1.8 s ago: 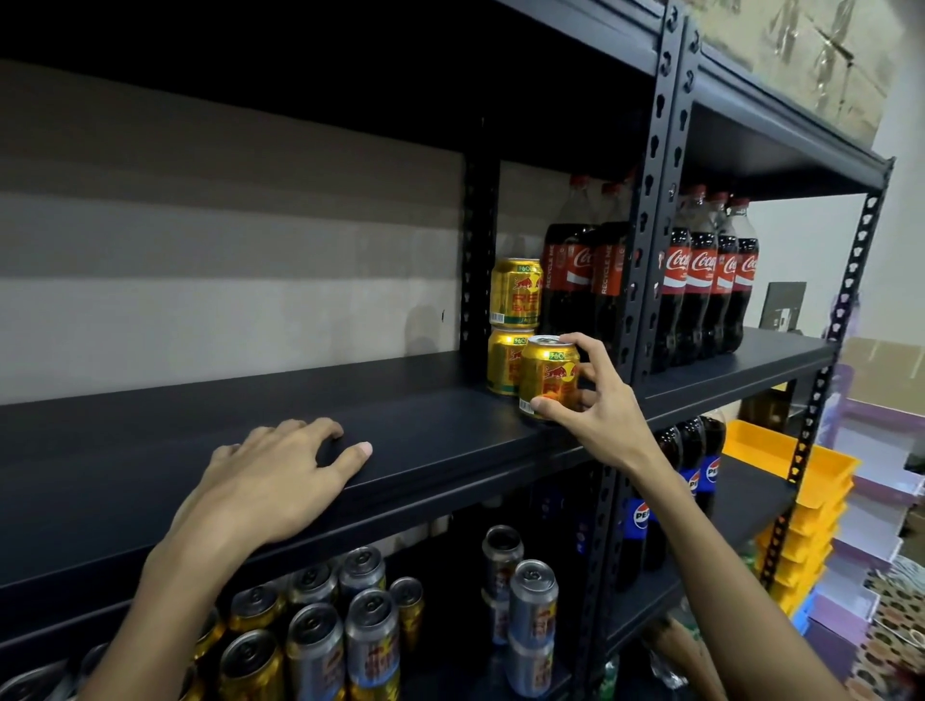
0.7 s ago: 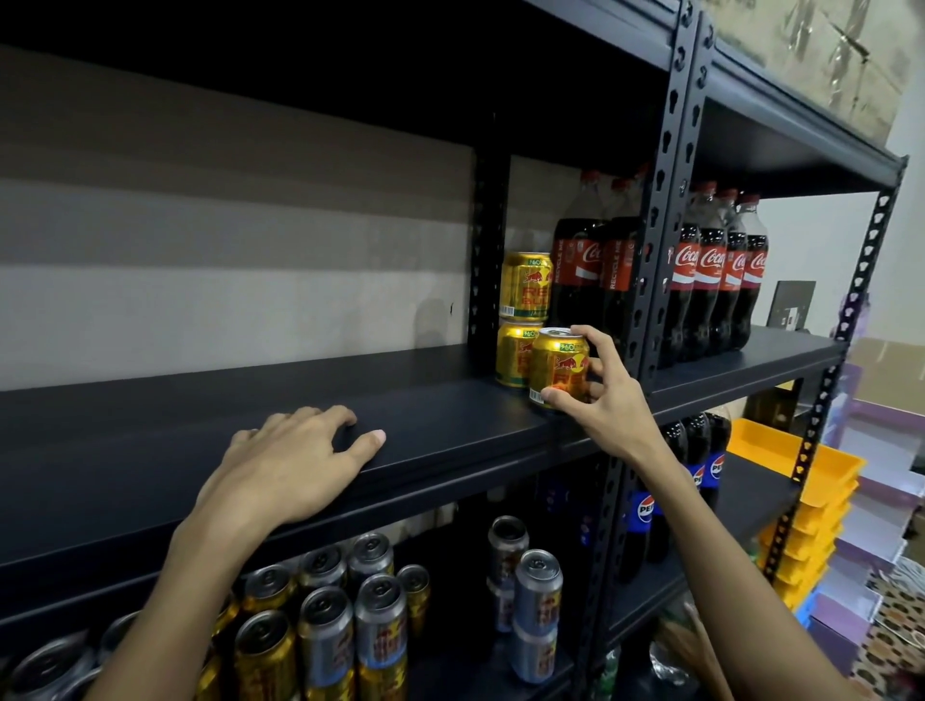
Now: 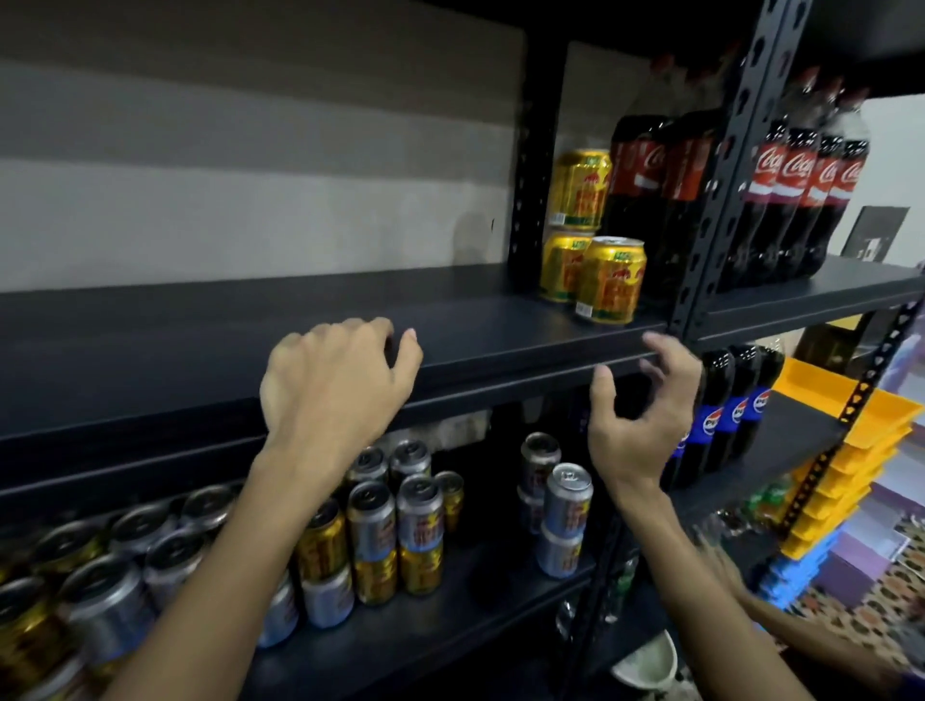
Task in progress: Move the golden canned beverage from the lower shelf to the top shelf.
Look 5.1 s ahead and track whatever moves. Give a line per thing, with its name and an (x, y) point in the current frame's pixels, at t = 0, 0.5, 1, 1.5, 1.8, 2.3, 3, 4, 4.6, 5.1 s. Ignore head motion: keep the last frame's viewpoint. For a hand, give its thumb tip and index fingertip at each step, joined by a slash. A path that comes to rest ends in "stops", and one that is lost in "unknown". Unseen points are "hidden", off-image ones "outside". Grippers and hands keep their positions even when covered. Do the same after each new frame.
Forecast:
gold Red Bull can: (449, 497) (449, 497) (449, 497) (461, 505) (461, 506) (461, 511) (470, 521) (660, 246) (639, 179) (631, 187)
left hand: (409, 324)/(381, 343) (371, 352)/(361, 347) (374, 352)/(362, 349) (371, 351)/(361, 348) (372, 351)/(362, 348) (372, 352)/(362, 347) (373, 350)/(363, 348) (407, 316)/(391, 319) (414, 322)/(400, 312) (414, 323)/(399, 308)
right hand: (606, 367)/(643, 338) (463, 515)/(458, 468) (448, 523)/(443, 488) (448, 545)/(469, 486) (451, 541)/(470, 488) (457, 551)/(482, 485) (458, 548)/(467, 493) (625, 301)/(694, 207) (621, 212)/(656, 127) (612, 217)/(667, 121)

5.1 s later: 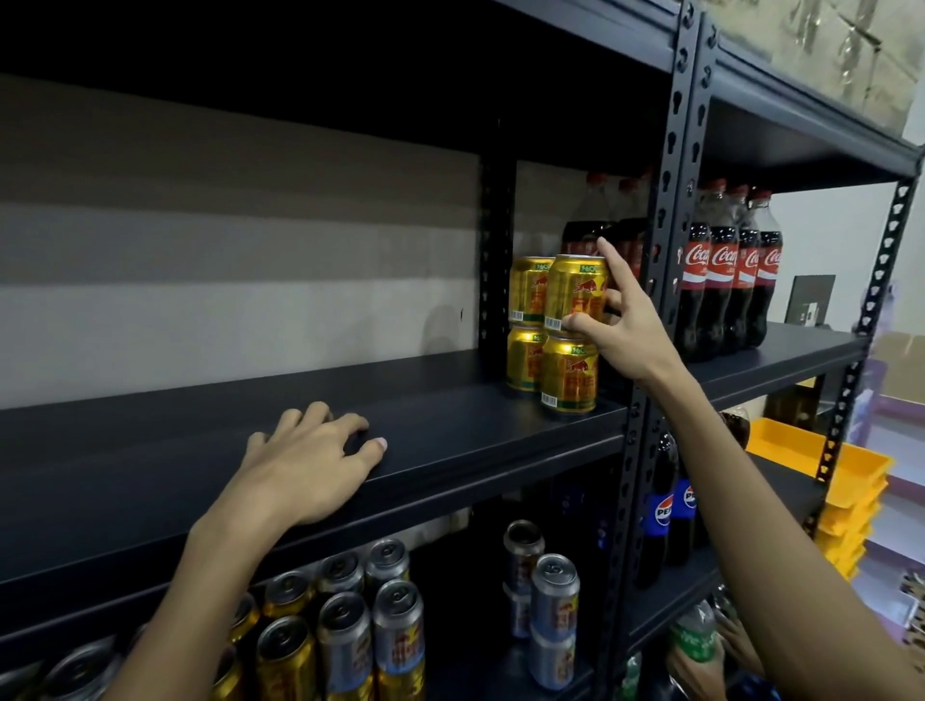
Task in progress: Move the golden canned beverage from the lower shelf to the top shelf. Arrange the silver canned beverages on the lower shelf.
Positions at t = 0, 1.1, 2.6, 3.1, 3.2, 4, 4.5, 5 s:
silver and blue Red Bull can: (397, 626) (397, 626) (397, 626) (397, 626) (397, 626) (391, 638) (420, 615) (449, 641)
left hand: (383, 429)/(370, 412) (383, 428)/(372, 413) (382, 429)/(369, 416) (369, 440)/(343, 464) (363, 465)/(350, 465) outside outside outside
right hand: (562, 318)/(599, 238) (554, 325)/(613, 259) (560, 327)/(624, 279) (552, 423)/(607, 386) (550, 437)/(608, 402) (394, 657)/(397, 590) (412, 633)/(436, 576) (447, 661)/(462, 609)

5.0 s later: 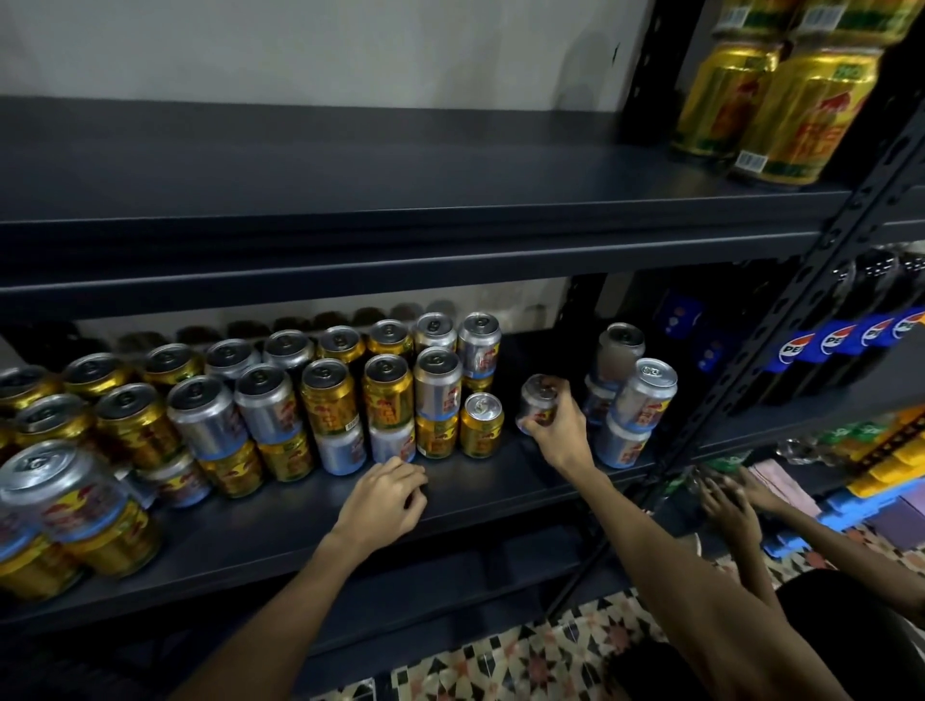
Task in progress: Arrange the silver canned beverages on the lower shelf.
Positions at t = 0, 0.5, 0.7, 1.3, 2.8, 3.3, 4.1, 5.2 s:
silver and blue Red Bull can: (478, 344) (478, 344) (478, 344) (478, 344) (546, 365) stops
right hand: (522, 423)/(543, 389) (527, 431)/(547, 379) (526, 430)/(546, 383) (510, 361)/(524, 323) (531, 388)/(556, 339) (528, 387)/(552, 334) (490, 414)/(491, 388) (464, 450)/(484, 403)

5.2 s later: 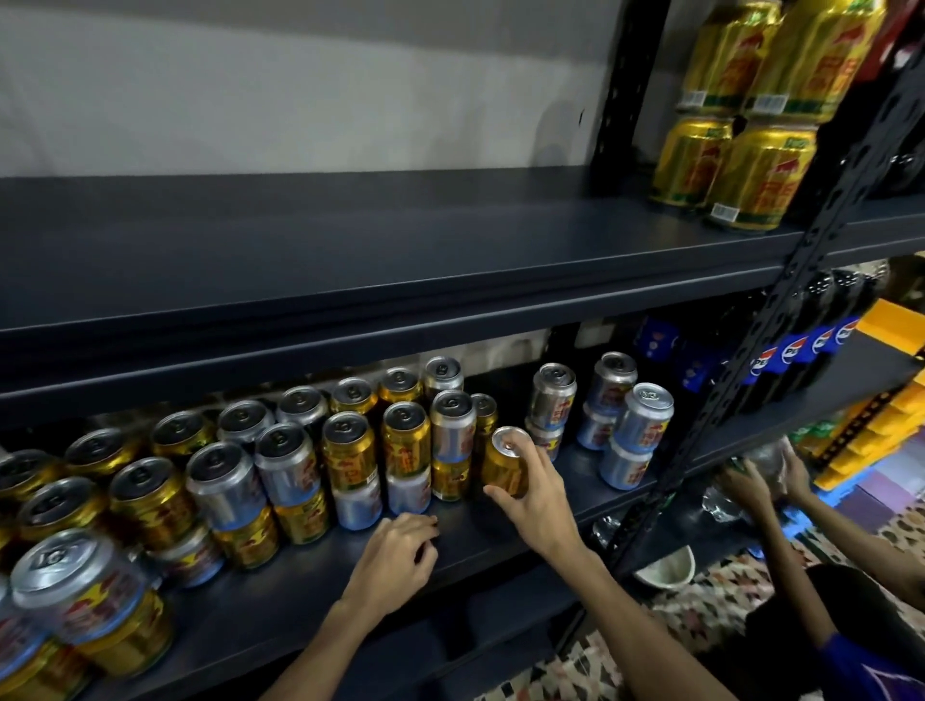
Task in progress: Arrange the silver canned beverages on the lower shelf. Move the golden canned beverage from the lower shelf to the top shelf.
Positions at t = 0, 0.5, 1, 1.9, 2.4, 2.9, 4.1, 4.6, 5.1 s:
gold Red Bull can: (504, 463) (522, 444) (673, 267) (609, 160) stops
left hand: (430, 544)/(439, 532) (450, 493)/(463, 478) (516, 201)/(503, 169) (499, 228)/(468, 210) (500, 223)/(472, 225) (496, 226)/(473, 209) (495, 220)/(467, 209) (476, 353)/(481, 307) (417, 524)/(418, 502)
right hand: (485, 489)/(501, 440) (499, 478)/(519, 418) (621, 320)/(711, 197) (578, 191)/(622, 101) (584, 200)/(623, 101) (577, 201)/(629, 96) (581, 193)/(657, 76) (645, 250)/(692, 204) (503, 443)/(500, 408)

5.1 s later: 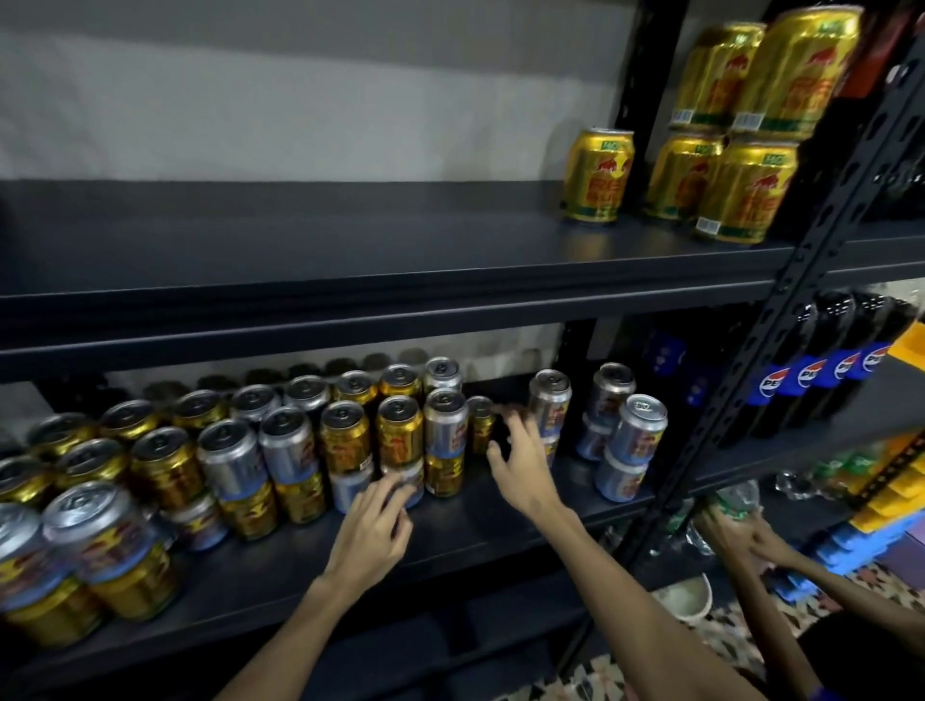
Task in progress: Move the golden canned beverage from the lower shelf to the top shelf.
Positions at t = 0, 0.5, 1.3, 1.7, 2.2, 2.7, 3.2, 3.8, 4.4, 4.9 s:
gold Red Bull can: (480, 422) (479, 423) (483, 443) (488, 454) (521, 447) (666, 129) (628, 36) (619, 71) (624, 73) (625, 76)
left hand: (404, 512)/(408, 492) (399, 517)/(404, 495) (396, 515)/(401, 501) (397, 515)/(402, 503) (425, 487)/(434, 474) (435, 170)/(421, 165) (440, 208)/(413, 208) (445, 209)/(417, 213) stops
right hand: (493, 442)/(492, 408) (473, 454)/(474, 407) (470, 472)/(489, 426) (471, 482)/(492, 437) (499, 477)/(531, 420) (605, 196)/(704, 80) (587, 68)/outside (579, 119)/outside (582, 138)/(681, 6) (598, 151)/(719, 40)

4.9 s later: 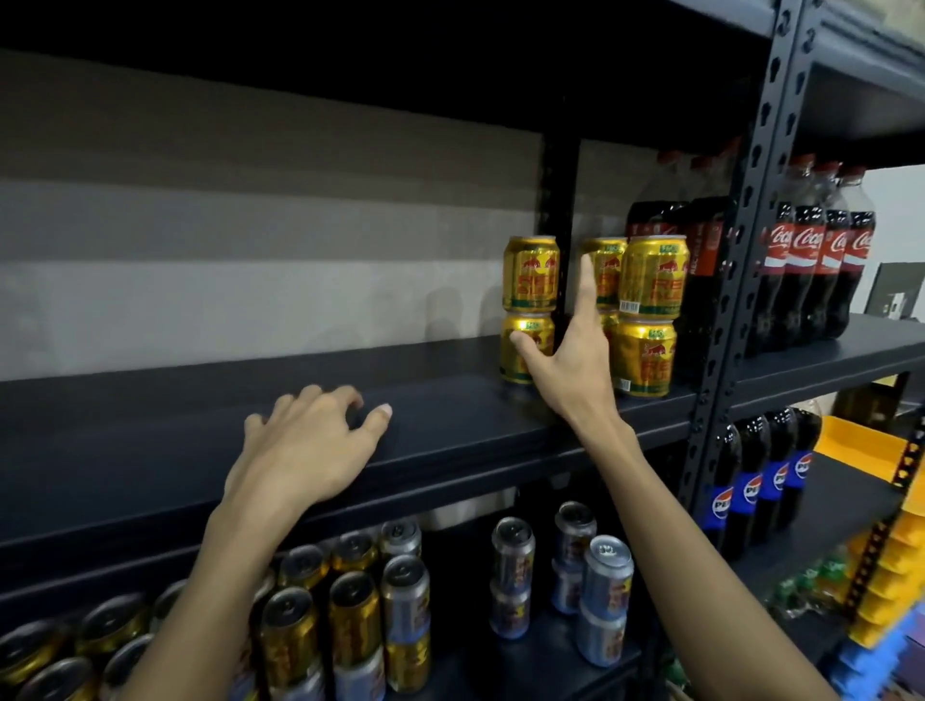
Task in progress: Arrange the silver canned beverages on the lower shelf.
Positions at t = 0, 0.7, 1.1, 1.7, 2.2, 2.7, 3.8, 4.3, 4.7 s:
silver and blue Red Bull can: (405, 597) (405, 597) (405, 597) (404, 595) (522, 639) (532, 648) (524, 650) stops
silver and blue Red Bull can: (400, 538) (400, 538) (400, 538) (400, 538) (400, 538) (400, 538) (397, 553) (400, 550) (439, 562)
left hand: (386, 396)/(364, 399) (372, 636)/(383, 601) outside outside outside outside outside stops
right hand: (518, 331)/(594, 255) (476, 542)/(504, 496) (389, 641)/(405, 562) (390, 632)/(409, 561) (501, 673)/(529, 610) (514, 686)/(538, 618) (409, 580)/(411, 516) (390, 579)/(395, 528) (420, 591)/(440, 531)

